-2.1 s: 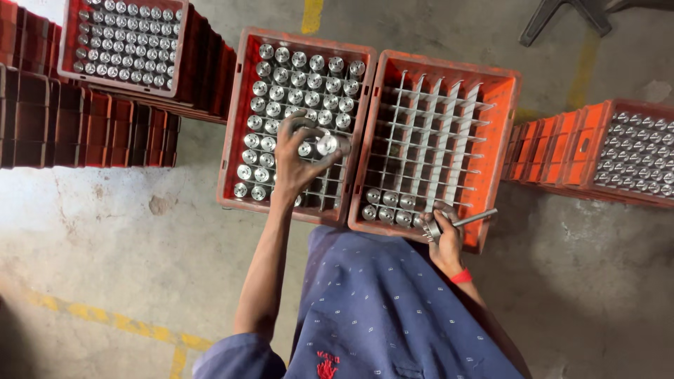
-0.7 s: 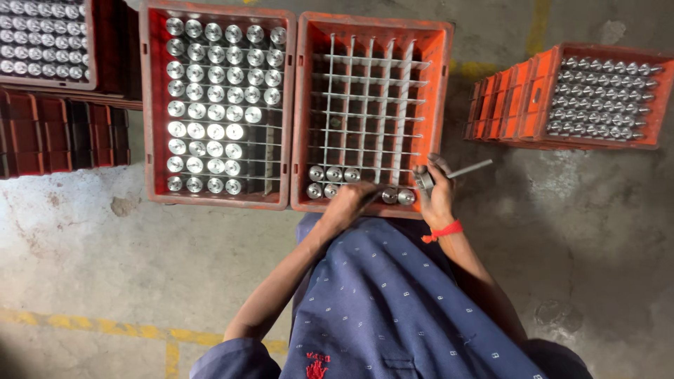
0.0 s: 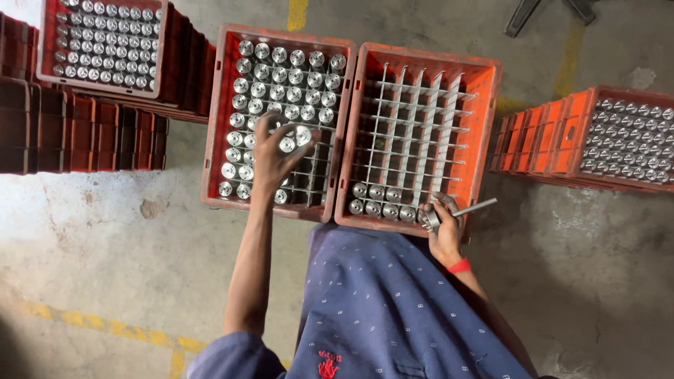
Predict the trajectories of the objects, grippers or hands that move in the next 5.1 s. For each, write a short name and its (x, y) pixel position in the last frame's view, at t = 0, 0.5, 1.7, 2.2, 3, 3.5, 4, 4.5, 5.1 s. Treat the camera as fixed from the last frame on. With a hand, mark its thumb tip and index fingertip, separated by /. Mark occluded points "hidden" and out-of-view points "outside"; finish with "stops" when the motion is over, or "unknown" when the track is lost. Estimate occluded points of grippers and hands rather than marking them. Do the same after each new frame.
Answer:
metal gauge tool with rod handle: (448, 215) (433, 194) (452, 216) (442, 222) (434, 201) (471, 205) (461, 210) (443, 214) (436, 208)
shiny metal cylinder: (303, 136) (386, 204) (408, 199) stops
shiny metal cylinder: (325, 116) (325, 116) (325, 116) (309, 123) (408, 218) hidden hidden hidden hidden
shiny metal cylinder: (307, 113) (307, 113) (307, 113) (307, 113) (307, 113) (307, 113) (307, 113) (313, 151) (409, 225)
left hand: (313, 145)/(298, 127) (387, 213)/(386, 198) (318, 133)/(309, 114) (324, 132)/(304, 117) (419, 234)/(408, 213) (405, 230)/(422, 209) (312, 113)/(298, 96) (331, 159)/(327, 152) (419, 238)/(410, 228)
right hand: (435, 202)/(434, 195) (417, 180)/(416, 173) (439, 203)/(439, 197) (430, 207)/(429, 200) (415, 192)/(412, 186) (458, 192)/(459, 186) (451, 197)/(452, 191) (428, 200)/(426, 193) (413, 199)/(409, 194)

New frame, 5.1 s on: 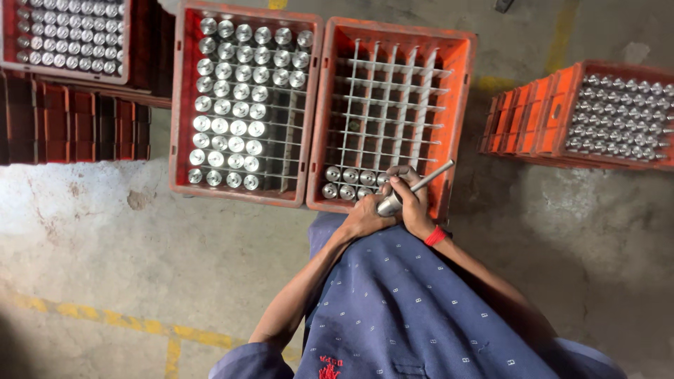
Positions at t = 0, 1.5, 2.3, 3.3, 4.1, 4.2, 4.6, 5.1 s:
metal gauge tool with rod handle: (415, 187) (441, 199) (415, 188) (468, 203) (416, 175) (411, 174) (416, 175) (448, 188)
shiny metal cylinder: (389, 205) (334, 156) stops
shiny metal cylinder: (297, 79) (297, 79) (389, 206) (428, 184) stops
shiny metal cylinder: (280, 77) (280, 77) (280, 77) (280, 77) (364, 185) (375, 197) (381, 199) (352, 157)
left hand: (399, 218)/(391, 208) (312, 89)/(295, 67) (399, 220)/(392, 211) (295, 87)/(277, 68) (373, 194)/(368, 173) (381, 207)/(375, 189) (391, 214)/(384, 196) (336, 158)/(344, 144)
right hand: (393, 179)/(389, 174) (433, 184)/(429, 181) (396, 175)/(392, 173) (463, 185)/(461, 180) (404, 159)/(401, 155) (398, 159)/(394, 156) (404, 161)/(401, 158) (441, 172)/(439, 168)

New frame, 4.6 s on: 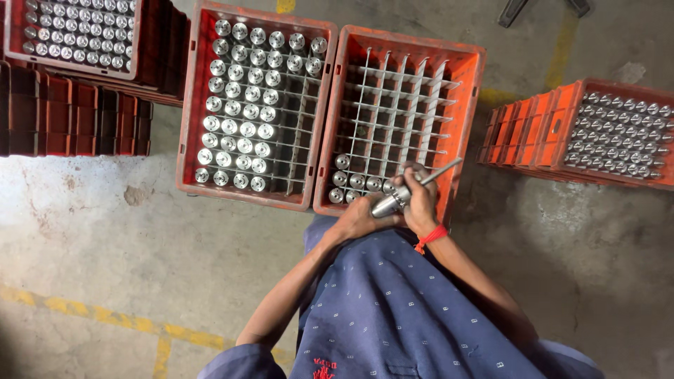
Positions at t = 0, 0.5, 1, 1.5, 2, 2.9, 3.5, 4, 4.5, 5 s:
metal gauge tool with rod handle: (420, 183) (450, 197) (443, 221) (422, 200) (416, 187) (445, 213) (434, 214) (416, 193) (435, 196) (479, 189)
shiny metal cylinder: (385, 206) (359, 164) stops
shiny metal cylinder: (313, 65) (313, 65) (313, 65) (356, 161) (388, 205) (376, 166) stops
shiny metal cylinder: (295, 62) (295, 62) (295, 62) (295, 62) (295, 62) (295, 62) (290, 112) (385, 211) (400, 213) (393, 171)
left hand: (395, 221)/(387, 203) (342, 163)/(350, 150) (309, 66)/(316, 44) (372, 167)/(362, 169) (397, 222)/(394, 206) (308, 75)/(290, 61) (310, 115)/(303, 109) (393, 223)/(387, 208) (407, 227)/(403, 213) (384, 194)/(399, 170)
right hand: (409, 169)/(406, 166) (444, 181)/(442, 177) (440, 205)/(437, 201) (413, 186)/(410, 181) (398, 176)/(393, 174) (439, 198)/(438, 193) (427, 199)/(425, 194) (403, 177)/(399, 173) (419, 183)/(415, 180) (475, 171)/(473, 168)

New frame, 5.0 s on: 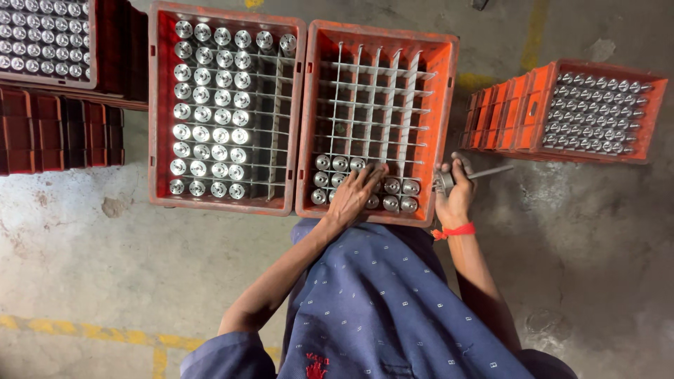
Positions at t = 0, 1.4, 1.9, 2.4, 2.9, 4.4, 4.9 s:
metal gauge tool with rod handle: (461, 178) (414, 198) (399, 187) (461, 172) (449, 207) (429, 178) (455, 190)
shiny metal cylinder: (288, 42) (309, 127) (373, 205) (393, 167) stops
shiny metal cylinder: (264, 40) (264, 40) (264, 40) (264, 40) (264, 40) (386, 197) (411, 166)
left hand: (368, 190)/(381, 165) (330, 130)/(321, 138) (380, 219)/(377, 205) (377, 185)/(396, 161) (277, 64)/(274, 47) (396, 212)/(385, 190) (372, 189)/(378, 170)
right hand: (457, 161)/(454, 158) (405, 184)/(403, 178) (379, 175)/(375, 174) (456, 156)/(453, 152) (444, 190)/(441, 186) (420, 161)/(416, 159) (450, 174)/(447, 169)

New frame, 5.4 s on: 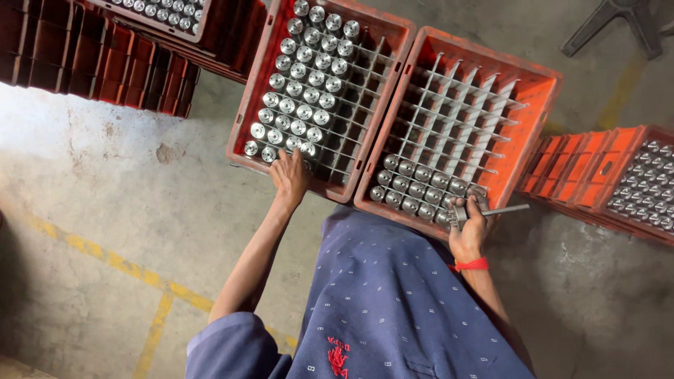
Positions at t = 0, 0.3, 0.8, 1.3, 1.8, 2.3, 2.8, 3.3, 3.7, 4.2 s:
metal gauge tool with rod handle: (477, 214) (473, 216) (450, 199) (463, 206) (482, 212) (471, 216) (455, 206) (463, 211) (475, 201) (483, 214)
shiny metal cylinder: (301, 166) (300, 164) (395, 194) (440, 221) (393, 145) stops
shiny metal cylinder: (307, 149) (307, 149) (307, 149) (307, 149) (307, 149) (307, 149) (362, 159) (429, 220) (433, 212) (414, 152)
left hand: (304, 168)/(296, 158) (308, 174)/(292, 160) (399, 202)/(399, 183) (438, 239)/(435, 222) (381, 163)/(395, 144) (316, 157)/(305, 139) (379, 165)/(372, 166) (435, 236)/(429, 221) (436, 230)/(433, 208) (381, 169)/(396, 153)
right hand: (472, 198)/(470, 194) (466, 202)/(465, 197) (442, 183)/(439, 181) (450, 193)/(446, 190) (477, 195)/(475, 191) (466, 201)/(463, 197) (446, 190)/(445, 186) (451, 193)/(446, 192) (467, 185)/(465, 182) (476, 198)/(476, 193)

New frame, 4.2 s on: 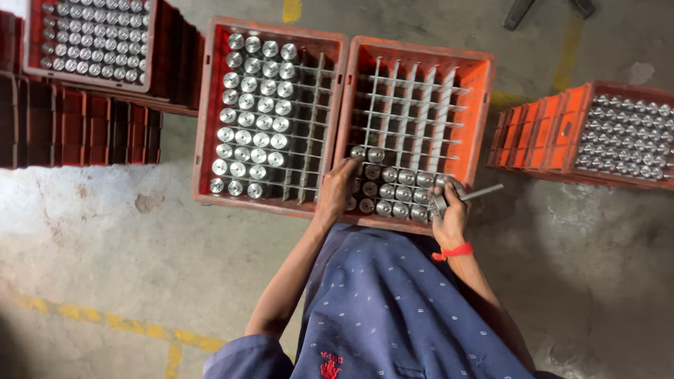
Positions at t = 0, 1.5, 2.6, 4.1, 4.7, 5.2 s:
metal gauge tool with rod handle: (457, 199) (438, 198) (455, 203) (441, 201) (473, 194) (452, 199)
shiny metal cylinder: hidden (412, 216) (392, 156) stops
shiny metal cylinder: (255, 191) (255, 191) (255, 191) (412, 213) (409, 158) (409, 158)
left hand: (350, 177)/(360, 158) (419, 230)/(410, 215) (353, 181)/(357, 168) (414, 227)/(413, 206) (391, 173)/(406, 156) (261, 170)/(243, 153)
right hand: (448, 185)/(446, 180) (422, 185)/(418, 184) (448, 188)/(447, 185) (428, 186)/(423, 184) (468, 177)/(465, 173) (444, 186)/(443, 184)

